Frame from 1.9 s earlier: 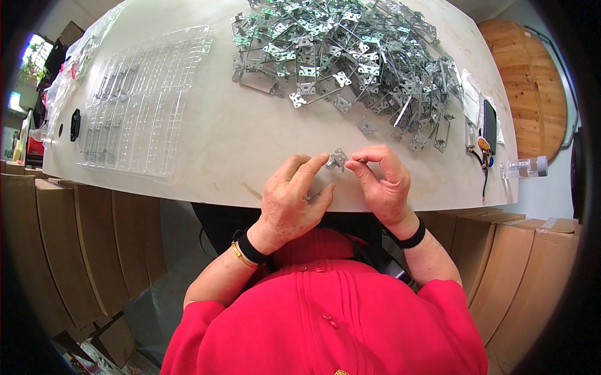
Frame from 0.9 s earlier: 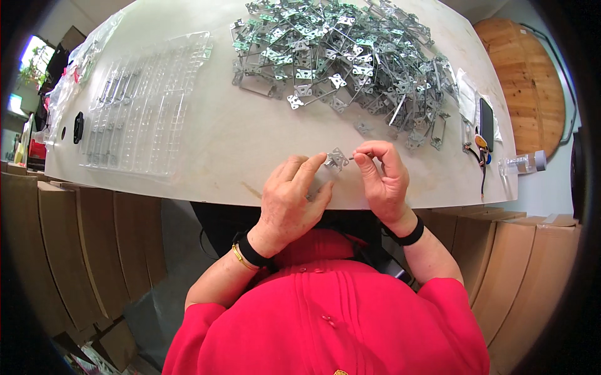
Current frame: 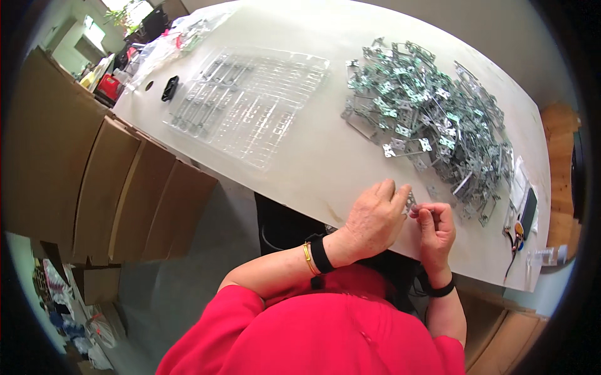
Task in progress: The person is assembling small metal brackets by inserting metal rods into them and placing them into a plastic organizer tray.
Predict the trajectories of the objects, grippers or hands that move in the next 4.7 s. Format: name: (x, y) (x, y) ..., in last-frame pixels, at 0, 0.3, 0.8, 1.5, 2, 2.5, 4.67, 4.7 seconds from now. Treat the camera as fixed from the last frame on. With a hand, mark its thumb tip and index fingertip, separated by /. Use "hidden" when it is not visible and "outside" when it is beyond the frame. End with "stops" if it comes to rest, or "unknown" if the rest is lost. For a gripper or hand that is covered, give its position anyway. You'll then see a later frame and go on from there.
rectangular metal bracket: (408, 204) (403, 192) (360, 194) (352, 196) (356, 198) (353, 191) (225, 125) (225, 125)
left hand: (398, 215)/(405, 185) (402, 202)/(402, 173) (367, 205)/(358, 177) (328, 204)/(330, 190) (337, 201)/(338, 194) (338, 197)/(336, 190) (218, 128)/(217, 130) (218, 128)/(217, 130)

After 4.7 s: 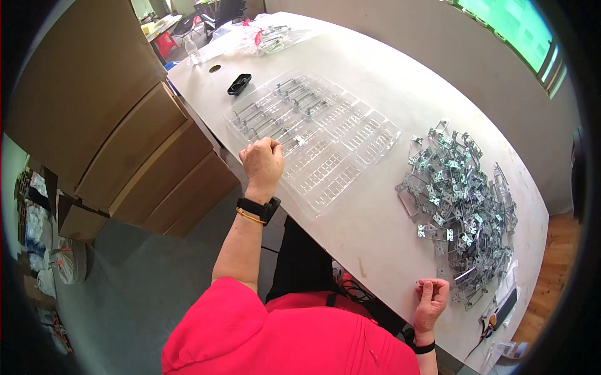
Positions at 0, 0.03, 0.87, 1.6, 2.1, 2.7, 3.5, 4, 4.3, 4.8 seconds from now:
rectangular metal bracket: hidden hidden hidden hidden hidden hidden (432, 184) (427, 194) (408, 251) (401, 258)
small thin metal rod: (420, 283) (420, 283) (416, 281) hidden hidden hidden hidden hidden (419, 308) (421, 307)
left hand: (279, 148)/(276, 148) (279, 148)/(277, 148) (314, 174)/(314, 170) (424, 228)/(424, 218) (414, 184)/(413, 170) (417, 190)/(413, 174) (444, 185)/(438, 177) (438, 179)/(423, 182) (415, 227)/(403, 230) (392, 245)/(391, 242)
right hand: (429, 281)/(428, 282) (429, 281)/(428, 282) (422, 281)/(423, 282) (423, 305)/(424, 304) (419, 310)/(420, 308) (418, 311)/(419, 308) (417, 309)/(419, 306) (419, 309)/(420, 307) (421, 310)/(423, 308) (423, 310)/(426, 307)

